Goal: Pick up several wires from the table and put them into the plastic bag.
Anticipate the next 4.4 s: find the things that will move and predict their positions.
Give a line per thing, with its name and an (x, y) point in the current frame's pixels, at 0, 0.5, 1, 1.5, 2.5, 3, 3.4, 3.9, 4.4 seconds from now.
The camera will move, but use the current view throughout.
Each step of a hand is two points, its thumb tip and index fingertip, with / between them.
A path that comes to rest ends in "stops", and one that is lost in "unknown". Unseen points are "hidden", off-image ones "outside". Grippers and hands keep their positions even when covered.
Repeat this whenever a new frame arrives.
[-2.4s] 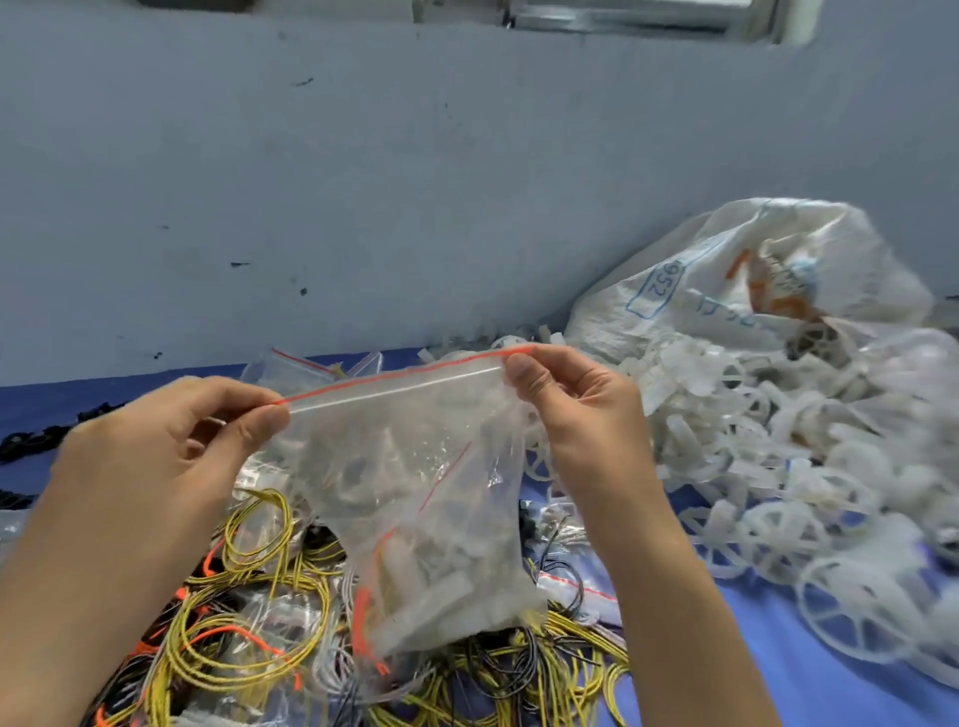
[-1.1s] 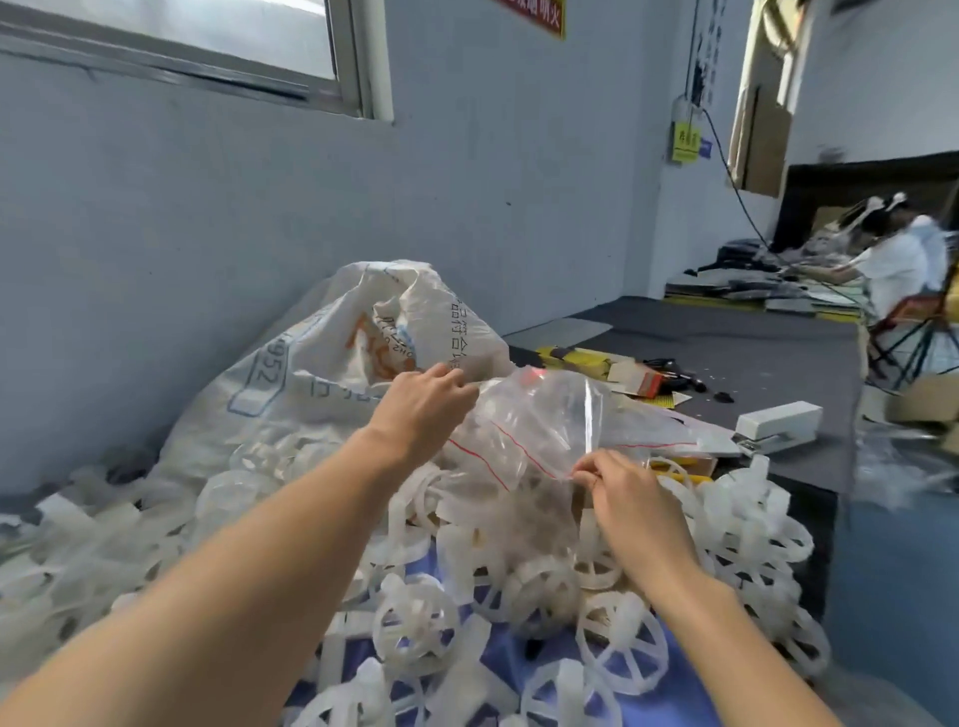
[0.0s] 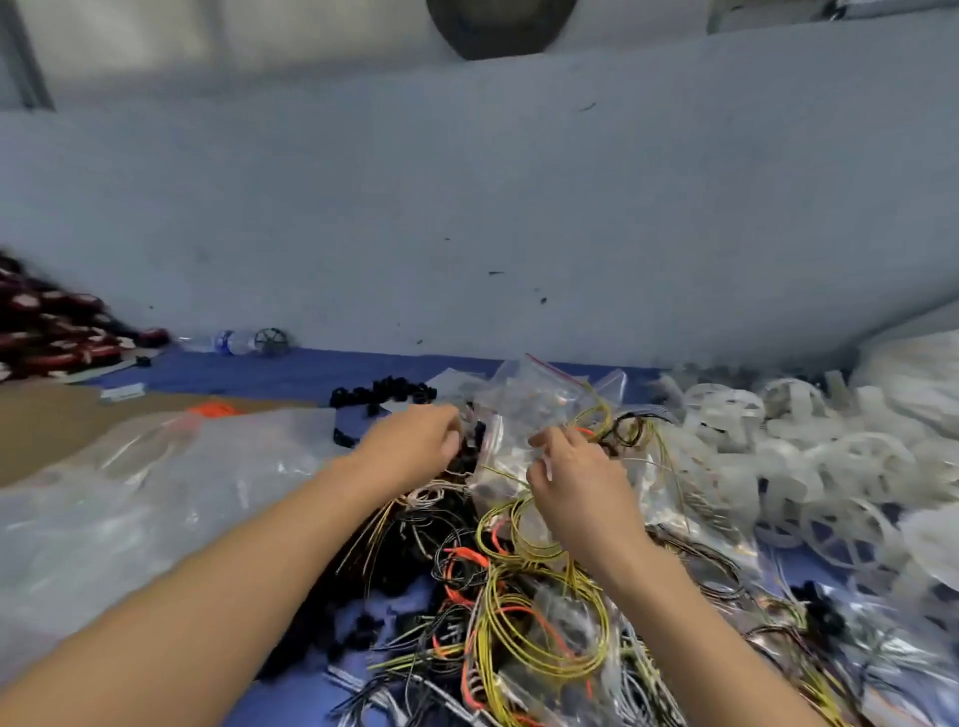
clear zip bag with red seal: hidden hidden hidden (233, 506) (268, 500) (268, 500) (282, 485) (457, 422) (576, 470)
left hand: (454, 431)/(458, 435) (454, 446)/(443, 470) (321, 497)/(313, 445) (252, 460)/(219, 428) (237, 480)/(225, 488) (277, 475)/(259, 477) (327, 459)/(333, 456) (438, 376)/(461, 332) (597, 357)/(589, 352)
right hand: (534, 455)/(530, 439) (517, 495)/(515, 483) (425, 501)/(416, 476) (422, 523)/(409, 491) (493, 539)/(475, 504) (487, 542)/(474, 497) (488, 535)/(475, 492) (488, 467)/(541, 381) (617, 500)/(620, 484)

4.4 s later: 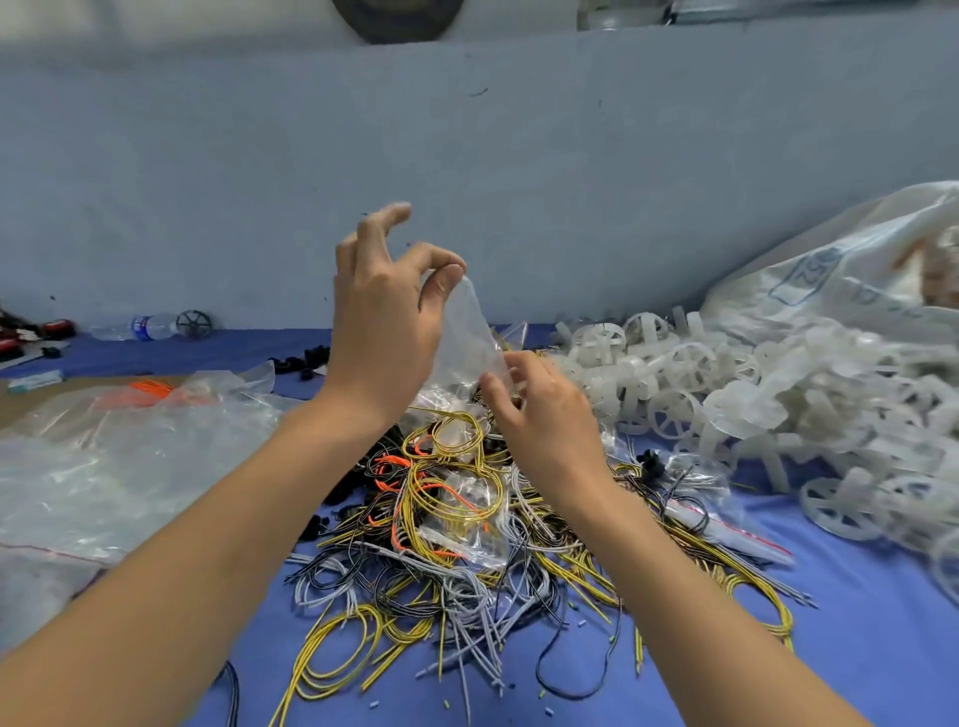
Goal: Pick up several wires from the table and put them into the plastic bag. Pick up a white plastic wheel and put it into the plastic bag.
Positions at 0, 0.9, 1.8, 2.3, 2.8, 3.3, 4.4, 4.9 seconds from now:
clear zip bag with red seal: (454, 352) (479, 443) (662, 513) (680, 534) (670, 541) (713, 547) (711, 540) (708, 528)
coiled gray wire bundle: hidden hidden hidden (523, 474) (523, 474) (523, 474) (534, 456) (537, 457)
left hand: (454, 264)/(453, 266) (541, 257)/(543, 262) (759, 413)/(758, 381) (678, 517)/(660, 472) (619, 494)/(603, 465) (561, 500)/(582, 483) (533, 443)/(535, 428) (527, 441)/(530, 435)
right hand: (485, 372)/(493, 369) (623, 386)/(591, 437) (768, 469)/(763, 505) (703, 495)/(701, 473) (739, 509)/(742, 485) (615, 459)/(599, 443) (601, 484)/(589, 471) (602, 463)/(600, 431)

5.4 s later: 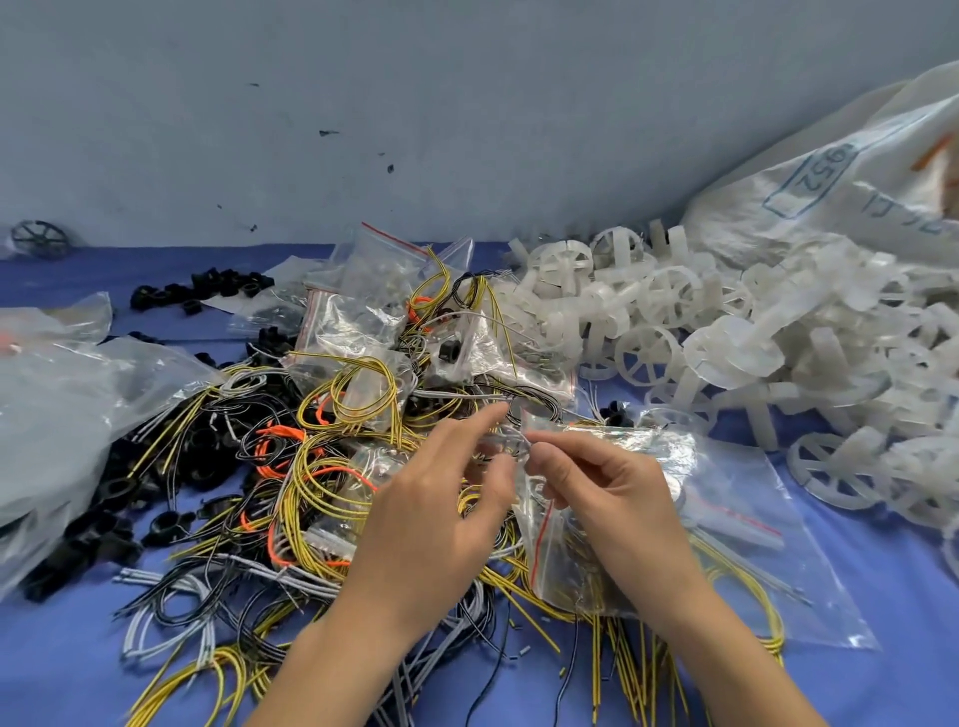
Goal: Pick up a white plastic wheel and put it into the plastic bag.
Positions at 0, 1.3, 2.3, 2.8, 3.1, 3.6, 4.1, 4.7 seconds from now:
clear zip bag with red seal: (692, 532) (688, 531) (691, 528) (603, 443) (582, 419) (600, 420) (603, 442) (618, 428)
coiled gray wire bundle: (494, 442) (498, 453) (468, 435) (477, 501) (484, 522) (469, 448) (447, 462) (455, 460)
left hand: (512, 459)/(513, 403) (517, 462)/(530, 419) (428, 413)/(440, 431) (474, 475)/(471, 492) (480, 453)/(505, 469) (463, 430)/(492, 398) (449, 462)/(478, 443) (442, 437)/(453, 468)
right hand: (532, 455)/(519, 433) (519, 473)/(501, 468) (545, 473)/(539, 470) (503, 478)/(494, 469) (506, 467)/(493, 453) (564, 429)/(550, 417) (521, 461)/(505, 451) (569, 429)/(552, 426)

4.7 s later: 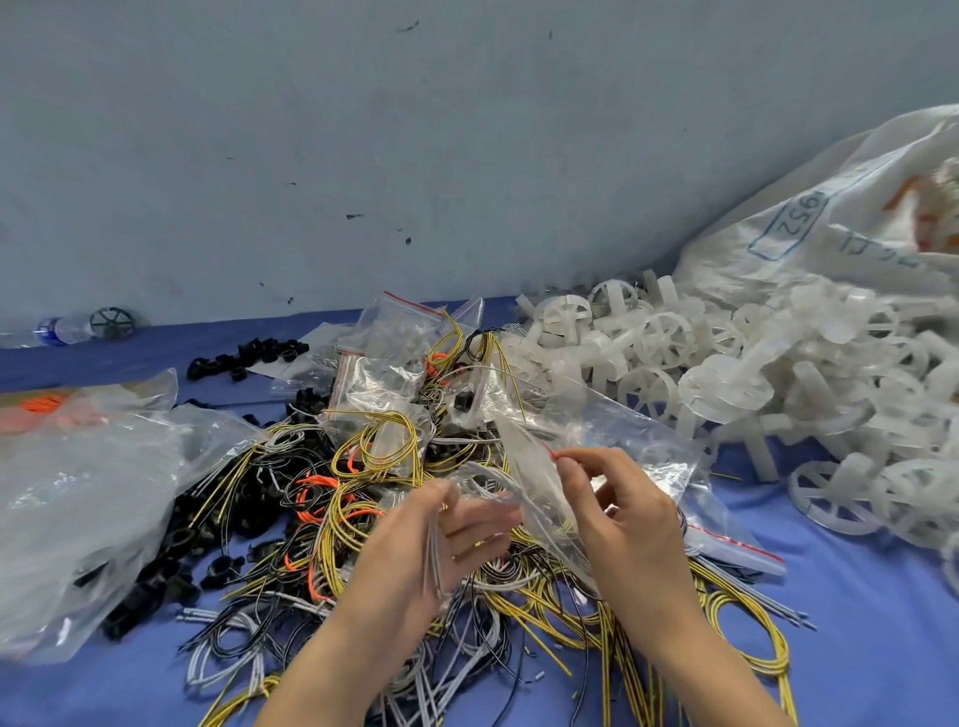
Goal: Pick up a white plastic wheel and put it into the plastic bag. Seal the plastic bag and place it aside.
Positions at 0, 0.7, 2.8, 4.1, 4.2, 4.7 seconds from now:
clear zip bag with red seal: (607, 465) (593, 466) (631, 518) (608, 514) (611, 515) (617, 523)
coiled gray wire bundle: (472, 502) (510, 533) (701, 535) (689, 525) stops
coiled yellow wire bundle: (381, 444) (381, 444) (381, 444) (383, 434) (385, 432) (440, 477)
left hand: (454, 479)/(466, 506) (505, 502)/(532, 523) (589, 476)/(618, 487) (377, 438)/(387, 428) (352, 415)/(373, 418) (428, 454)/(443, 488)
right hand: (564, 468)/(550, 466) (514, 501)/(509, 499) (579, 465)/(557, 469) (506, 481)/(487, 480) (508, 478)/(489, 476) (472, 475)/(445, 484)

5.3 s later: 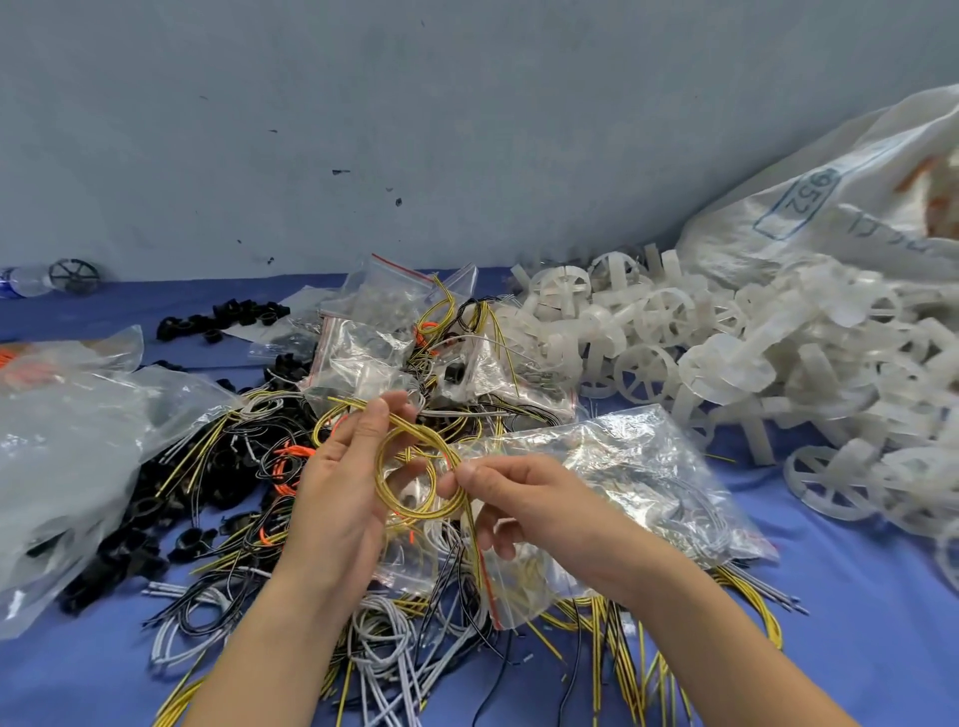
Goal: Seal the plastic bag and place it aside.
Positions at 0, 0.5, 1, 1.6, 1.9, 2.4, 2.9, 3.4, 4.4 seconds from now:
clear zip bag with red seal: (622, 495) (622, 495) (622, 495) (622, 495) (622, 495) (622, 495) (634, 510) (657, 507) (639, 507)
coiled yellow wire bundle: (418, 469) (417, 474) (471, 441) (495, 431) (493, 442) (428, 492) (471, 527) (621, 500) (658, 494)
left hand: (383, 405)/(414, 397) (374, 409)/(402, 400) (418, 418)/(442, 415) (473, 453)/(477, 471) (459, 458)/(461, 469) (384, 504)/(383, 522) (428, 531)/(423, 546) (526, 493)/(549, 504) (521, 467)/(547, 465)
right hand: (454, 469)/(432, 495) (443, 479)/(421, 500) (495, 438)/(471, 450) (521, 416)/(496, 430) (505, 439)/(503, 455) (455, 508)/(475, 458) (492, 484)/(485, 474) (501, 457)/(487, 447) (507, 448)/(496, 456)

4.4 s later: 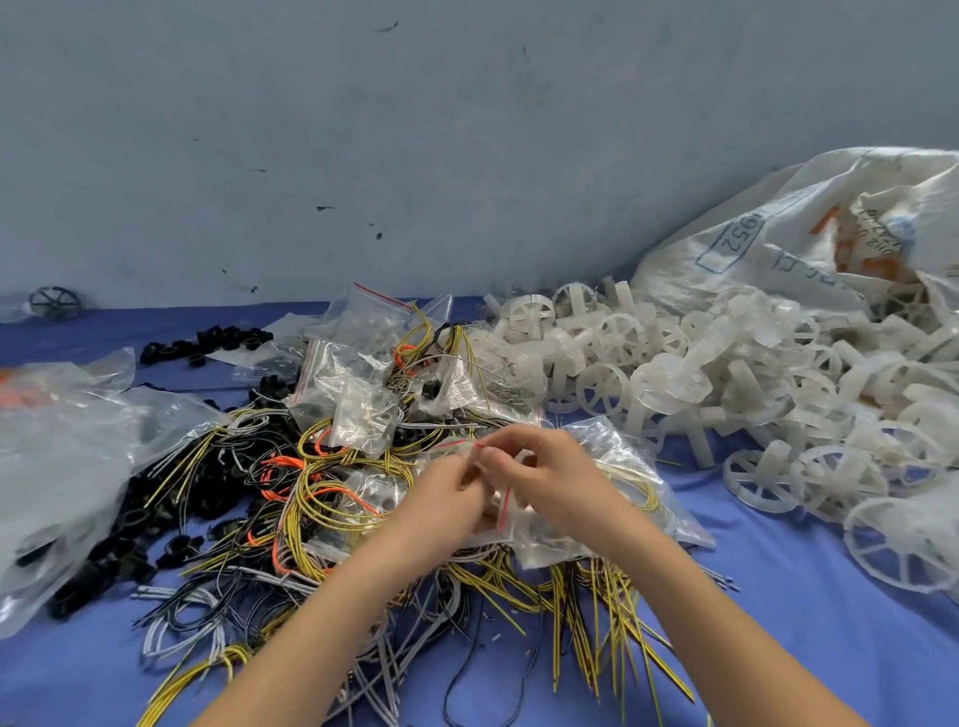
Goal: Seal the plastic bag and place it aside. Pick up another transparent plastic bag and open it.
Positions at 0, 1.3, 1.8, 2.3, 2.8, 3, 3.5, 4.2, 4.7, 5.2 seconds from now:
clear zip bag with red seal: (584, 495) (567, 490) (557, 502) (547, 507) (542, 505) (543, 505) (548, 500) (550, 498) (544, 488) (558, 479)
coiled orange wire: (282, 478) (282, 478) (287, 469) (281, 474) (277, 470) (277, 476) (269, 474) (251, 386) (417, 521) (485, 508)
left hand: (489, 470)/(512, 468) (442, 478)/(467, 473) (269, 459)/(272, 446) (274, 474)/(275, 468) (273, 465)/(268, 454) (252, 467)/(258, 442) (273, 446)/(278, 443) (227, 370)/(237, 363) (396, 490)/(412, 483) (482, 493)/(497, 489)
right hand: (475, 451)/(466, 458) (484, 455)/(475, 463) (425, 524)/(422, 525) (436, 517)/(435, 529) (438, 515)/(437, 527) (438, 515)/(437, 527) (439, 509)/(436, 521) (443, 499)/(439, 510) (447, 473)/(456, 493) (439, 461)/(450, 468)

